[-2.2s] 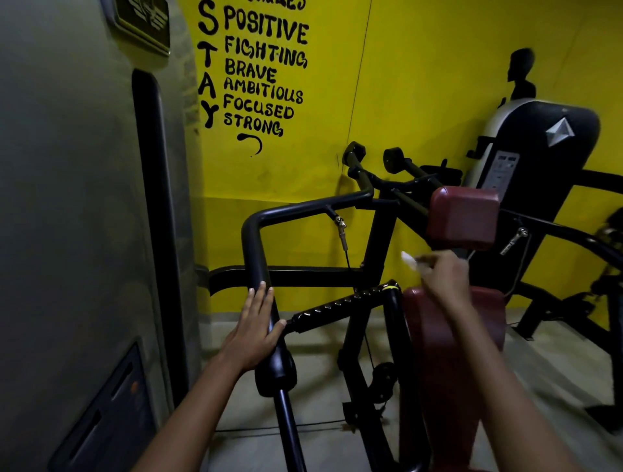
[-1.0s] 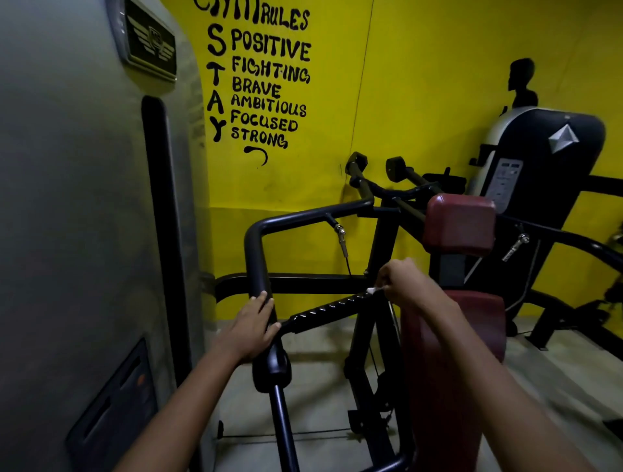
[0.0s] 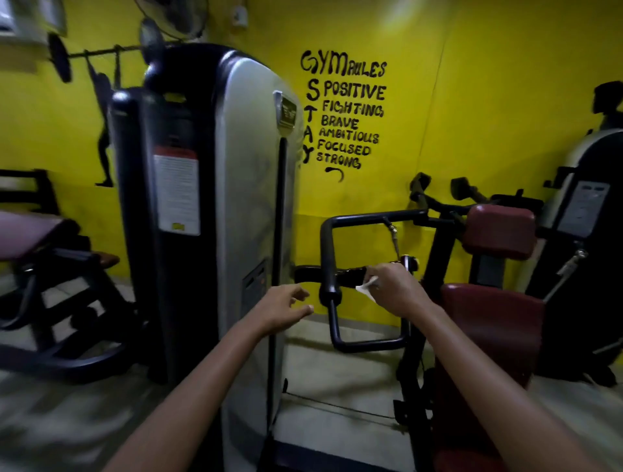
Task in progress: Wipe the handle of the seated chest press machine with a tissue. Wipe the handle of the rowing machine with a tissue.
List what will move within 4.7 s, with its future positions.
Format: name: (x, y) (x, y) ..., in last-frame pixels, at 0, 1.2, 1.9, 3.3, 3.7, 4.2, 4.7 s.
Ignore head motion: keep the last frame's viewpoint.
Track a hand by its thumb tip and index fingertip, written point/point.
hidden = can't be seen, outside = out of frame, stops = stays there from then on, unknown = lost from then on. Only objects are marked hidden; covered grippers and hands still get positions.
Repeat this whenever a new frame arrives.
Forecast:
white tissue: (367, 288) outside outside outside outside outside outside
left hand: (313, 306)/(308, 294) outside outside outside outside outside outside
right hand: (373, 283)/(366, 285) outside outside outside outside outside outside

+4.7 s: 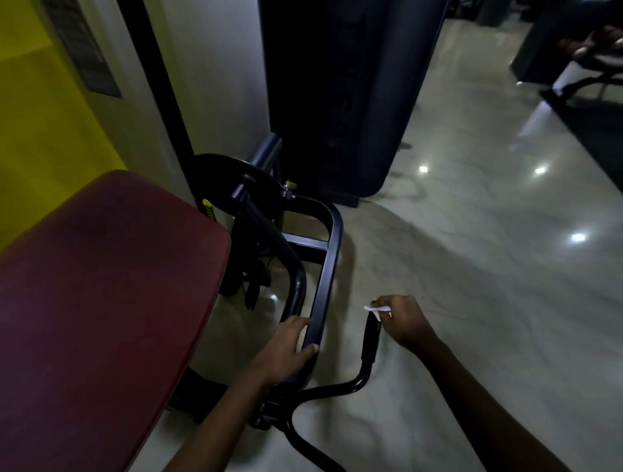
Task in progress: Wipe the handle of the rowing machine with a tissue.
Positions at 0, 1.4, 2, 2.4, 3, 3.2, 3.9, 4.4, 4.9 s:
white tissue: (378, 310) (375, 302) (373, 327) (374, 344) (378, 301) (377, 300) (377, 346) (380, 311) (375, 298)
left hand: (315, 340)/(311, 314) (293, 338)/(284, 314) (291, 340)/(286, 314) stops
right hand: (384, 313)/(386, 323) (374, 324)/(372, 307) (375, 363)/(369, 335) (370, 394)/(367, 351) (376, 326)/(375, 303) (377, 314)/(375, 299) (376, 357)/(380, 343) (383, 319)/(383, 310) (376, 330)/(369, 307)

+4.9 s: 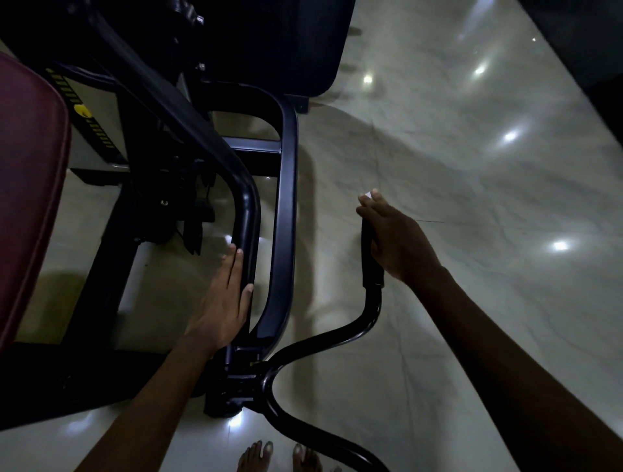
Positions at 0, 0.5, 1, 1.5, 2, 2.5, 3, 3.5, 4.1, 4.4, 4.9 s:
white tissue: (368, 196) hidden hidden hidden (393, 273) (364, 201) hidden hidden (375, 198) (372, 211) (368, 238)
left hand: (251, 283)/(238, 251) (251, 283)/(238, 251) (251, 283)/(237, 250) (251, 283)/(238, 250) (251, 285)/(239, 251) (250, 285)/(239, 251) (251, 284)/(239, 250) (250, 288)/(237, 255) (246, 297)/(237, 262) (258, 300)/(253, 256) (296, 369)/(287, 299)
right hand: (375, 241)/(361, 211) (376, 280)/(358, 285) (363, 216)/(358, 220) (378, 210)/(366, 213) (384, 223)/(373, 259) (372, 203)/(365, 202) (366, 197)/(377, 200) (366, 202)/(372, 199) (386, 200)/(381, 204) (385, 218)/(365, 213) (382, 243)/(370, 245)

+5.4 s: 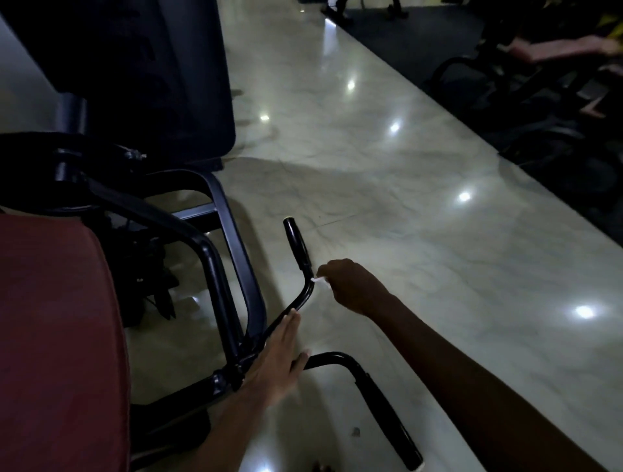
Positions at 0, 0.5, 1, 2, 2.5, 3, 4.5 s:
white tissue: (320, 281) (345, 333) (372, 389) (384, 413) (409, 451) (364, 388) (358, 369)
left hand: (310, 346)/(296, 305) (323, 379)/(318, 337) (340, 393)/(327, 347) (335, 395)/(327, 345) (334, 394)/(328, 346) (332, 394)/(328, 346) (328, 391)/(329, 346)
right hand: (336, 277)/(317, 274) (365, 337)/(344, 329) (378, 406)/(369, 381) (408, 439)/(380, 402) outside/(407, 439) (385, 405)/(361, 375) (383, 403)/(358, 379)

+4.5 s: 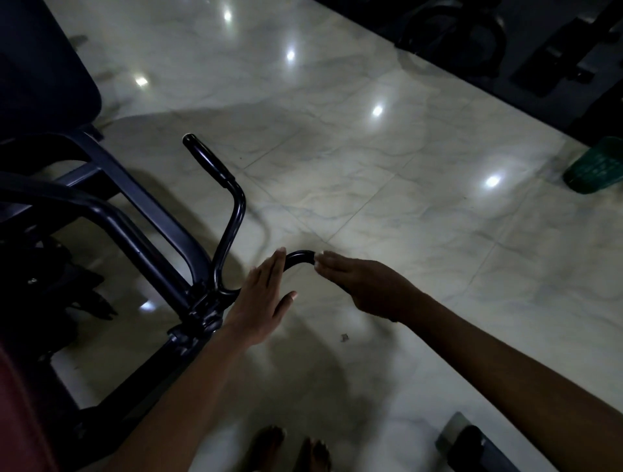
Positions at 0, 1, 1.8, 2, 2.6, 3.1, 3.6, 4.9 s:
white tissue: (317, 257) hidden (389, 321) (392, 317) (401, 306) (400, 318) (399, 316) hidden
left hand: (295, 291)/(280, 249) (294, 292)/(280, 249) (294, 292)/(280, 250) (296, 293)/(280, 250) (297, 295)/(281, 252) (305, 293)/(302, 249) (310, 290)/(308, 248) outside
right hand: (351, 277)/(321, 267) (342, 287)/(338, 288) (355, 269)/(387, 326) (377, 287)/(380, 293) (414, 305)/(397, 320) (417, 321)/(403, 320) (412, 312)/(398, 331) unknown

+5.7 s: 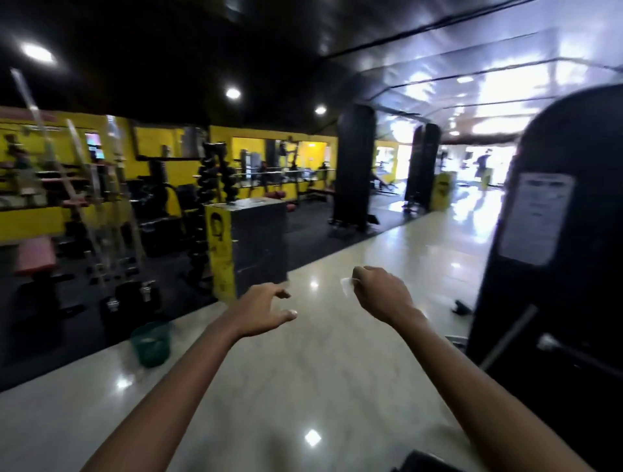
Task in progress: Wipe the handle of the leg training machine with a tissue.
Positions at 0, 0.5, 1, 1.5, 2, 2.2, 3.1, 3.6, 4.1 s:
white tissue: (348, 285) (567, 316) outside outside outside outside outside hidden hidden
left hand: (298, 311)/(290, 294) (489, 343)/(486, 325) (603, 382)/(608, 361) outside outside outside outside outside outside
right hand: (358, 279)/(360, 282) (593, 318)/(593, 317) outside outside outside outside outside outside outside

